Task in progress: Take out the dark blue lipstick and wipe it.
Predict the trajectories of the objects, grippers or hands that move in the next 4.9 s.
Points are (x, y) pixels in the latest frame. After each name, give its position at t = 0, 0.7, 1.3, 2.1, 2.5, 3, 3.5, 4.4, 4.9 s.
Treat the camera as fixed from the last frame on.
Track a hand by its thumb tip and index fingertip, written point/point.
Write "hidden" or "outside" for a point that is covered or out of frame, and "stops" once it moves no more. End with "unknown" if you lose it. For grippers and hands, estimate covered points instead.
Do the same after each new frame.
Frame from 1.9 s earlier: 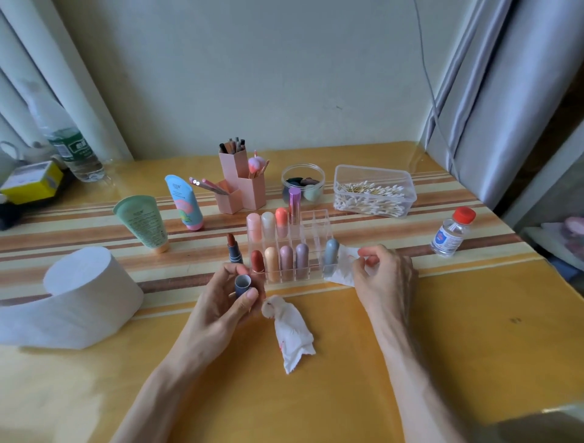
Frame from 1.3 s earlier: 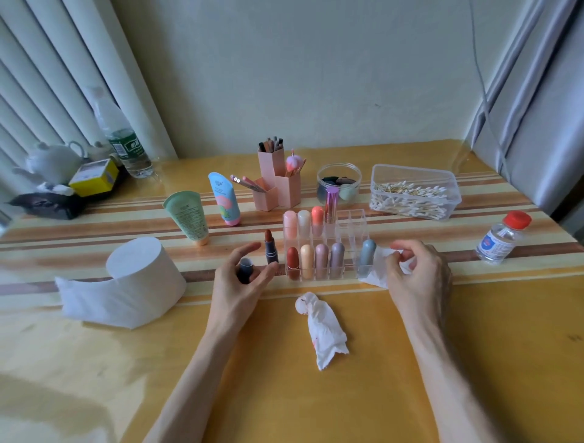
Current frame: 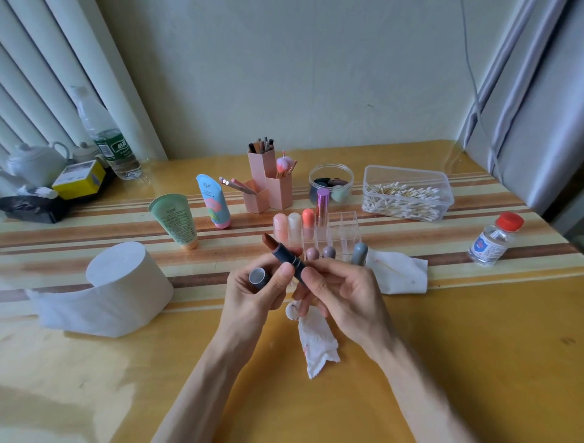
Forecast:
dark blue lipstick: (288, 258) (284, 266) (294, 272) (292, 280) (315, 257) (310, 264) (308, 275) (347, 270) (344, 265)
dark blue lipstick cap: (259, 278) (252, 280) (248, 282) (248, 282) (267, 266) (272, 266) (280, 270) (343, 253) (345, 252)
light purple lipstick cap: (329, 252) (329, 252) (329, 252) (329, 252) (329, 252) (329, 252) (329, 252) (329, 252) (320, 237)
left hand: (287, 263)/(299, 254) (285, 264)/(292, 260) (286, 266)/(288, 265) (290, 269)/(273, 287) (264, 257)/(270, 229) (279, 276)/(273, 265) (291, 279)/(276, 269) (343, 262)/(341, 241) (332, 245)/(321, 228)
right hand: (308, 271)/(295, 267) (301, 277)/(294, 268) (299, 284)/(297, 271) (293, 289)/(307, 282) (324, 267)/(325, 247) (318, 270)/(320, 254) (307, 283)/(311, 266) (406, 246)/(379, 246) (370, 250)/(364, 246)

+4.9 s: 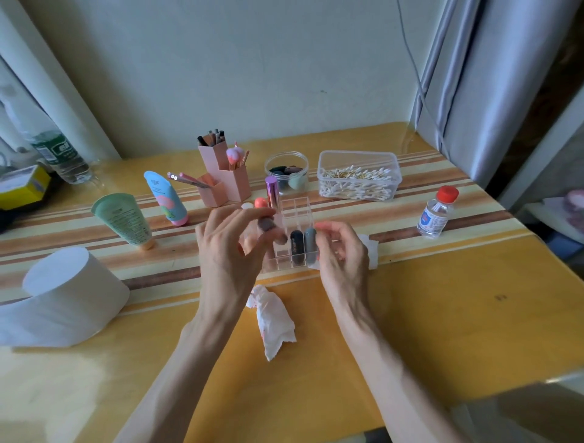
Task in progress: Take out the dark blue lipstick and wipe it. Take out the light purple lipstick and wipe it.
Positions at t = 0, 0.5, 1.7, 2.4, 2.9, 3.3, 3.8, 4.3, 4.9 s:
light purple lipstick: (277, 237) (260, 267) (253, 263) (234, 263) (239, 257) (189, 250) (191, 254) (233, 261) (242, 261)
light purple lipstick cap: (266, 224) (234, 257) hidden hidden hidden hidden hidden (173, 276) (173, 276)
crumpled stained white tissue: (273, 321) (273, 321) (273, 321) (273, 321) (273, 321) (273, 321) (248, 311) (264, 279) (275, 264)
left hand: (279, 230)/(269, 215) (248, 259)/(236, 252) (241, 261)/(241, 257) (222, 264)/(230, 257) (237, 266)/(240, 250) (199, 256)/(211, 252) (199, 260)/(214, 260) (232, 275)/(243, 274) (233, 271)/(253, 278)
right hand: (321, 233)/(315, 230) (251, 272)/(259, 253) (252, 280)/(261, 253) (251, 273)/(246, 269) (256, 264)/(247, 278) (234, 293)/(234, 283) (239, 292)/(232, 279) (261, 263)/(248, 242) (273, 257)/(269, 236)

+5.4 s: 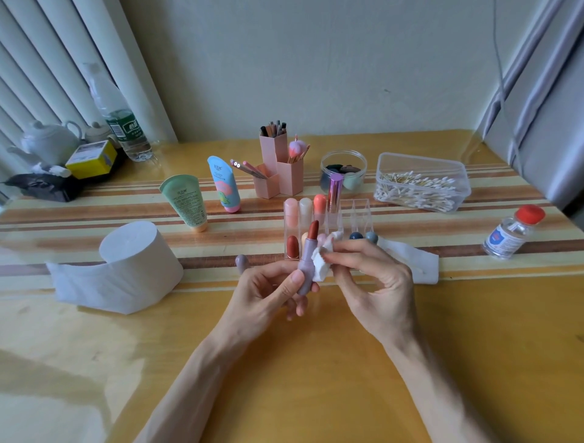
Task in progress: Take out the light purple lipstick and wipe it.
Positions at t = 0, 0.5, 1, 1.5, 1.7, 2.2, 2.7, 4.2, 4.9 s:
light purple lipstick: (308, 261) (312, 267) (317, 268) (329, 257) (330, 254) (329, 254) (328, 256) (325, 260) (323, 259)
crumpled stained white tissue: (322, 258) (310, 261) (307, 263) (315, 249) stops
left hand: (300, 273)/(312, 284) (302, 276)/(317, 292) (306, 278)/(323, 301) (306, 270)/(321, 283) (311, 276)/(324, 279) (317, 282)/(317, 278) (315, 284)/(313, 277) (307, 271)/(323, 290) (315, 277)/(320, 283)
right hand: (330, 260)/(326, 250) (318, 278)/(321, 259) (312, 275)/(309, 276) (328, 261)/(314, 264) (328, 263)/(316, 265) (330, 260)/(316, 265) (332, 252)/(318, 257) (330, 254)/(317, 267) (327, 259)/(315, 261)

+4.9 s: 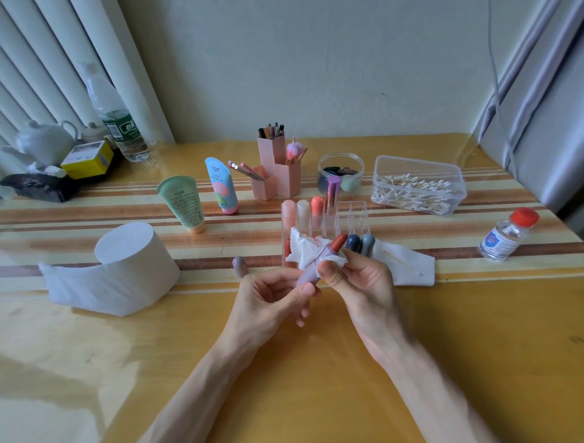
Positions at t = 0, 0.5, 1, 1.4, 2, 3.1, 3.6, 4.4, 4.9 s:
light purple lipstick: (320, 261) (323, 264) (322, 262) (313, 262) (318, 256) (316, 261) (308, 263) (257, 234) (268, 240)
crumpled stained white tissue: (309, 250) (311, 251) (311, 248) (308, 247) (313, 250) (306, 254) (305, 253) (323, 247) (320, 248)
left hand: (312, 279)/(317, 285) (307, 275)/(321, 292) (305, 273)/(316, 282) (311, 289)/(301, 278) (300, 274)/(304, 263) (299, 274)/(310, 277) (312, 288)/(302, 268) (267, 247)/(260, 243) (277, 254)/(269, 246)
right hand: (325, 261)/(312, 263) (326, 263)/(313, 265) (327, 261)/(314, 267) (319, 263)/(309, 264) (319, 268)/(309, 261) (316, 264)/(307, 262) (309, 266)/(307, 264) (325, 255)/(321, 252) (326, 257)/(321, 262)

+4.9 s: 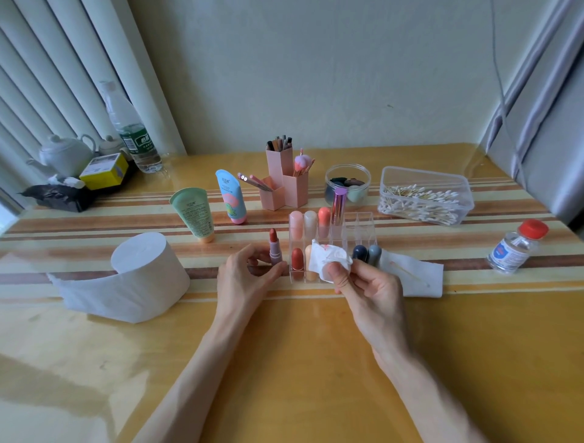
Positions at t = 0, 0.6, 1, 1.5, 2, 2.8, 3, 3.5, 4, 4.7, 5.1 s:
light purple lipstick cap: hidden (247, 274) (259, 281) (284, 283) (284, 286) (285, 287) (296, 287) stops
crumpled stained white tissue: (327, 259) (310, 278) (295, 293) (315, 291) (308, 311) (307, 321) (312, 316) stops
left hand: (285, 264)/(277, 256) (266, 283)/(255, 264) (258, 283)/(262, 273) (283, 285)/(288, 279) (283, 288)/(292, 284) (293, 294)/(288, 284) (286, 276)/(302, 291) (282, 277)/(300, 289) (285, 278)/(301, 278) (299, 291)/(297, 277) (298, 292)/(300, 277)
right hand: (333, 268)/(327, 273) (317, 280)/(321, 247) (301, 301)/(296, 277) (315, 284)/(312, 277) (299, 305)/(299, 285) (300, 292)/(295, 290) (310, 290)/(308, 290) (309, 292)/(308, 288) stops

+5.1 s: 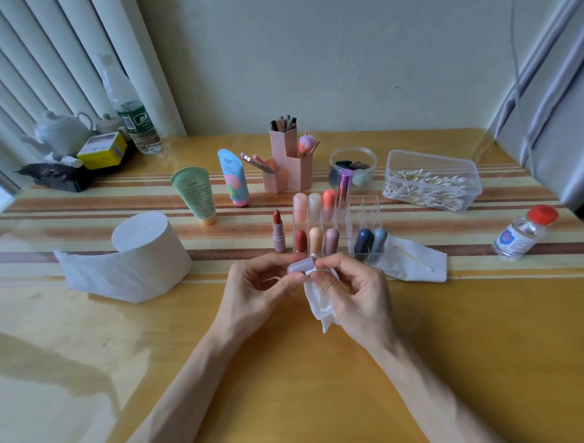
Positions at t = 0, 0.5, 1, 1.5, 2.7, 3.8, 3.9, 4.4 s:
light purple lipstick cap: (301, 266) (301, 265) (304, 270) (306, 268) (295, 270) (281, 259) stops
crumpled stained white tissue: (320, 300) (320, 299) (320, 300) (320, 300) (326, 305) (333, 278) (332, 281) (321, 280)
left hand: (302, 273)/(305, 259) (301, 266)/(305, 256) (294, 258)/(308, 274) (296, 260)/(307, 280) (295, 277)/(296, 261) (268, 256)/(289, 251) (268, 258)/(291, 251) (278, 255)/(291, 239)
right hand: (313, 270)/(312, 266) (313, 270)/(314, 268) (314, 272)/(313, 271) (316, 269)/(315, 268) (314, 271)/(308, 268) (334, 257)/(330, 245) (331, 262)/(327, 247) (331, 263)/(328, 249)

